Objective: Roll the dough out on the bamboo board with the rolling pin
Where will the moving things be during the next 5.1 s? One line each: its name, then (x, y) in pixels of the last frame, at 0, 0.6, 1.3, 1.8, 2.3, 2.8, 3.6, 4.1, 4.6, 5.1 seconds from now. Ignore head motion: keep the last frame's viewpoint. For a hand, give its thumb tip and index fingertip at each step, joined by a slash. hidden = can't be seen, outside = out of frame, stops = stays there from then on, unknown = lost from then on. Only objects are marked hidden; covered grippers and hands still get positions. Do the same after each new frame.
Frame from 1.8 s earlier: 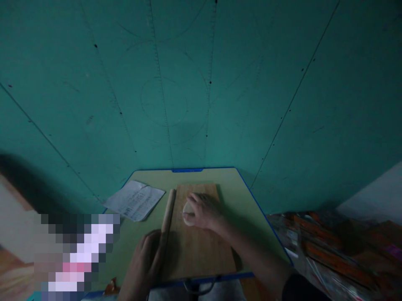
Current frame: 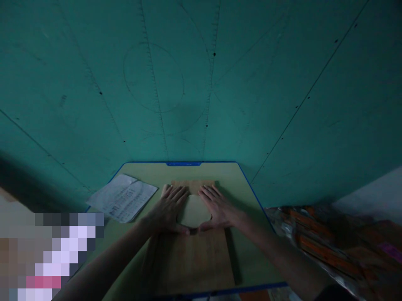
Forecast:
left hand: (187, 236)/(191, 193) (188, 233)/(194, 193) (192, 233)/(195, 193) (194, 230)/(193, 195) (187, 231)/(192, 191) (190, 230)/(193, 192) (185, 230)/(192, 193) (186, 229)/(193, 194) (185, 229)/(191, 194) (188, 222)/(191, 195)
right hand: (196, 233)/(198, 191) (200, 232)/(196, 191) (193, 233)/(193, 192) (191, 232)/(193, 192) (198, 231)/(196, 190) (194, 231)/(193, 192) (199, 230)/(198, 192) (200, 231)/(195, 194) (197, 230)/(195, 194) (190, 224)/(192, 193)

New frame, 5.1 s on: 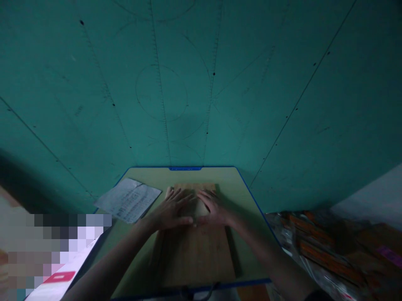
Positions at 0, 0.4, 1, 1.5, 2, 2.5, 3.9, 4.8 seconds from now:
wooden rolling pin: (161, 231) (161, 231) (162, 223) (156, 223) (161, 206) (158, 209) (191, 227) (192, 215)
left hand: (191, 222)/(193, 196) (190, 217)/(193, 199) (161, 234)/(160, 232) (154, 238)/(156, 236) (159, 232)/(161, 231) (166, 233)/(166, 224) (164, 235)/(180, 220) (176, 210)/(177, 206)
right hand: (193, 223)/(194, 195) (191, 221)/(194, 197) (188, 218)/(192, 198) (198, 219)/(202, 198) (199, 224)/(201, 203) (200, 227)/(206, 204) (216, 213)/(214, 199) (211, 197)/(208, 194)

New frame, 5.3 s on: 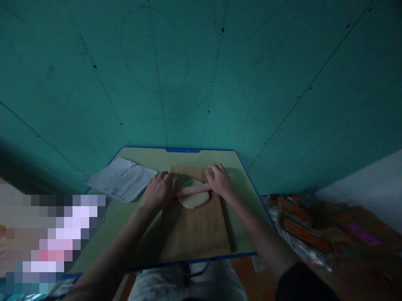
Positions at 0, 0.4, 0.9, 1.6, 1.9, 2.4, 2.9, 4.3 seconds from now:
wooden rolling pin: (190, 191) (194, 206) (190, 181) (193, 193) (184, 186) (196, 196) (218, 208) (244, 192)
left hand: (175, 180)/(174, 178) (180, 221)/(181, 203) (176, 165)/(174, 163) (183, 209)/(186, 192) (170, 200)/(169, 186) (183, 197)/(185, 194) (187, 161)/(195, 168) (197, 164)/(202, 176)
right hand: (207, 172)/(205, 169) (212, 207)/(209, 194) (201, 158)/(202, 159) (207, 173)/(206, 170) (187, 159)/(189, 162) (210, 197)/(208, 188) (240, 215)/(235, 207) (253, 209)/(249, 205)

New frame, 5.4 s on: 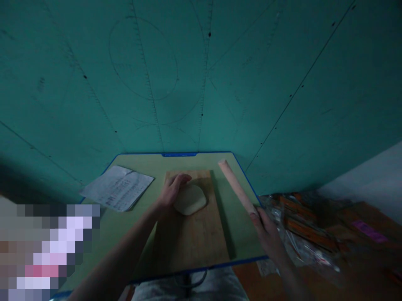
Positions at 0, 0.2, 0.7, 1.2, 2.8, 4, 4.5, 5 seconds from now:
wooden rolling pin: (241, 193) (241, 194) (236, 192) (229, 198) (227, 210) stops
left hand: (185, 173)/(192, 180) (188, 176)/(194, 183) (186, 176)/(191, 182) (165, 194)/(170, 193) (172, 177)/(184, 179) (184, 198)/(183, 180) (186, 221)/(189, 184) (190, 220)/(192, 183)
right hand: (251, 212)/(247, 212) (251, 212)/(247, 214) (249, 212)/(245, 213) (238, 211)/(235, 206) unknown

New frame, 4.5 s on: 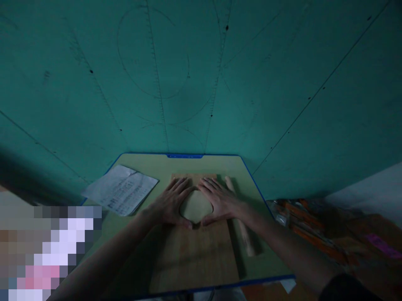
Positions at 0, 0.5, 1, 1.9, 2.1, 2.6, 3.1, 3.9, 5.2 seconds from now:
wooden rolling pin: (240, 217) (240, 217) (240, 217) (235, 213) (236, 215) (238, 212) (212, 208) (195, 201) (195, 219)
left hand: (190, 228)/(194, 188) (195, 228)/(198, 187) (194, 225)/(192, 187) (216, 205)/(205, 189) (212, 203)/(208, 195) (195, 203)/(193, 190) (175, 208)/(172, 185) (181, 188)/(181, 184) (186, 252)/(189, 222)
right hand: (198, 226)/(196, 186) (194, 228)/(192, 187) (197, 226)/(197, 185) (231, 228)/(235, 207) (232, 229)/(234, 211) (248, 229)/(242, 213) (236, 216)/(225, 205) (211, 180)/(209, 176) (207, 198)/(206, 181)

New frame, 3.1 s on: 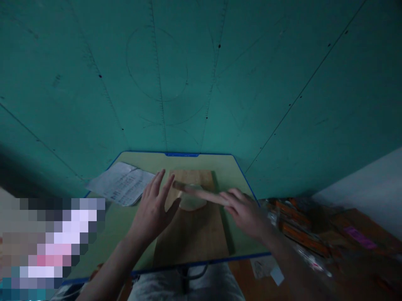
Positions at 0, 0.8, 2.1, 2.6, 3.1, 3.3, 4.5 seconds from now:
wooden rolling pin: (207, 196) (192, 192) (192, 205) (185, 199) (177, 205) (174, 211) (202, 201)
left hand: (175, 196)/(173, 176) (179, 181)/(179, 179) (184, 235)/(187, 208) (185, 229)/(182, 204) (168, 243)/(179, 213) (156, 241)/(164, 217) (157, 229)/(161, 213)
right hand: (228, 204)/(219, 195) (207, 175)/(205, 172) (203, 191)/(202, 177) (183, 178)/(180, 171) (173, 180)/(172, 171) (164, 184)/(160, 179) (199, 195)/(198, 179)

